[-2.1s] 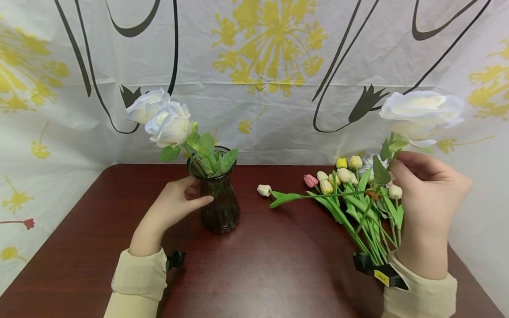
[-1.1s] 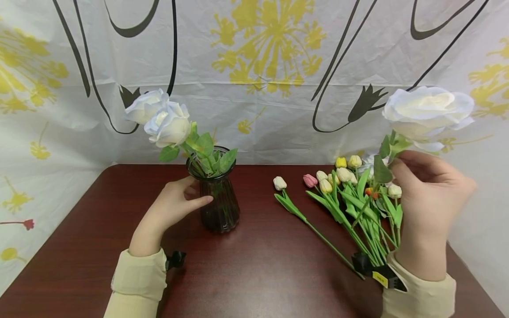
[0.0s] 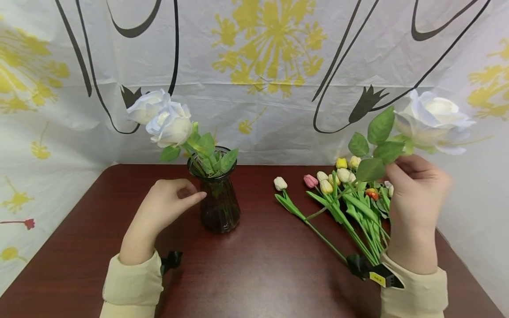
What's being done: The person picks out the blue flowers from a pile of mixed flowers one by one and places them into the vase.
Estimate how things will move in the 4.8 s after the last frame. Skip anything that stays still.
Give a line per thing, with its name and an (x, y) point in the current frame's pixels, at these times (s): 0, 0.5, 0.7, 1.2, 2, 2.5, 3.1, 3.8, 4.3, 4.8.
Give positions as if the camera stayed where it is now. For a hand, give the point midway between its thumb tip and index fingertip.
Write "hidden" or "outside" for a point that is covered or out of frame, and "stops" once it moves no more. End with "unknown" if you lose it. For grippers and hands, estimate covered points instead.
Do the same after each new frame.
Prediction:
pale blue rose with leafy stem: (395, 148) (382, 151) (374, 153) (353, 159) (319, 176) (303, 183) (294, 189) (283, 191) (273, 184) (249, 175)
left hand: (206, 197) (214, 199) (220, 199) (237, 202) (275, 218) (283, 227) (283, 235) (281, 241) (277, 232) (265, 217)
right hand: (392, 159) (379, 158) (372, 159) (355, 164) (327, 173) (310, 181) (301, 190) (294, 196) (290, 190) (286, 185)

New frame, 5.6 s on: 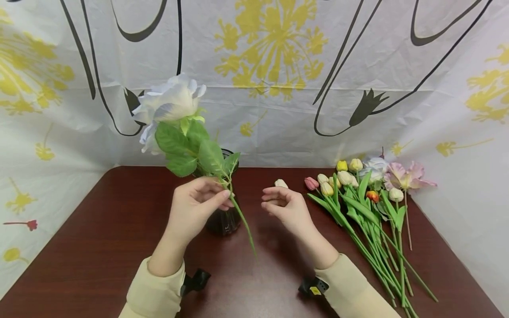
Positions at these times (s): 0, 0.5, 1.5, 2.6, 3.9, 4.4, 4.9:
pale blue rose with leafy stem: (203, 155) (170, 146) (121, 140) (84, 148) (66, 158) (69, 158) (84, 155)
left hand: (232, 193) (210, 182) (182, 167) (153, 160) (132, 159) (132, 159) (149, 159)
right hand: (267, 199) (246, 194) (232, 198) stops

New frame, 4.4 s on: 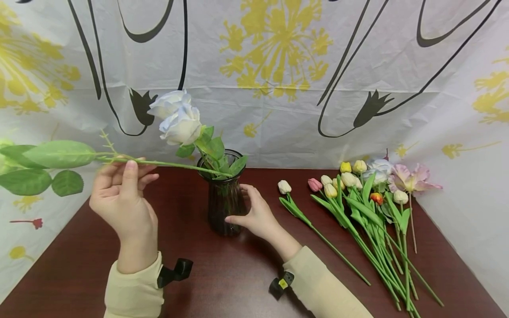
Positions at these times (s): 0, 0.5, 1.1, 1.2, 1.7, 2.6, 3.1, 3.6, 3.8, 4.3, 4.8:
pale blue rose with leafy stem: (76, 157) (90, 155) (106, 152) (119, 149) (135, 148) (154, 151) (167, 153) (176, 161) stops
left hand: (137, 159) (154, 159) (169, 159) (175, 160) (192, 164) (209, 170) (214, 173) (206, 170) (205, 171) (203, 172) (213, 184)

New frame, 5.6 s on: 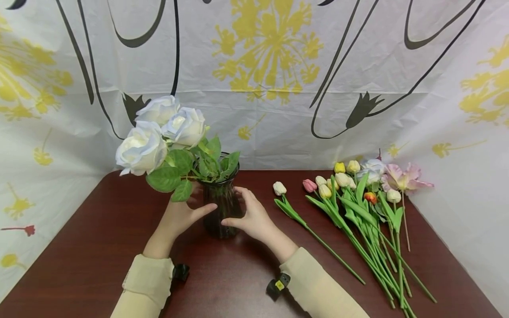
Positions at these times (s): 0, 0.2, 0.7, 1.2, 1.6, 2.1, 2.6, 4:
right hand: (232, 204) (232, 204) (235, 203) (242, 203) (262, 192) (285, 182) (311, 176) (378, 187)

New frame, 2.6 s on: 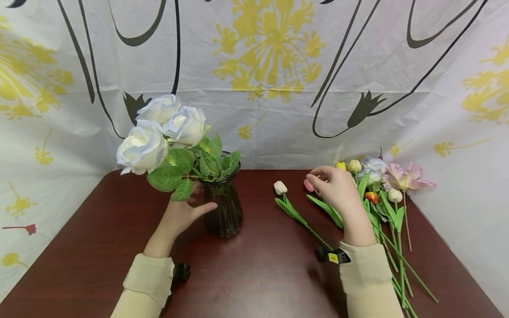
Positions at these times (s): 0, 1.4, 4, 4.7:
right hand: (312, 175) (380, 187) (390, 229) (391, 230)

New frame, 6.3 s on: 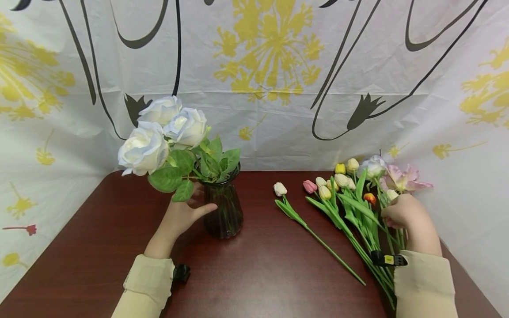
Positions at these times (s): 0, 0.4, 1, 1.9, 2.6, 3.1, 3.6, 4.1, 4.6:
pale blue rose with leafy stem: (378, 184) (377, 184) (379, 184) (377, 181) (386, 151) (383, 147) (373, 142) (363, 142) (349, 141)
right hand: (392, 218) (388, 214) (389, 210) (392, 207) (390, 193) (387, 189) (382, 189) (376, 189) (366, 190)

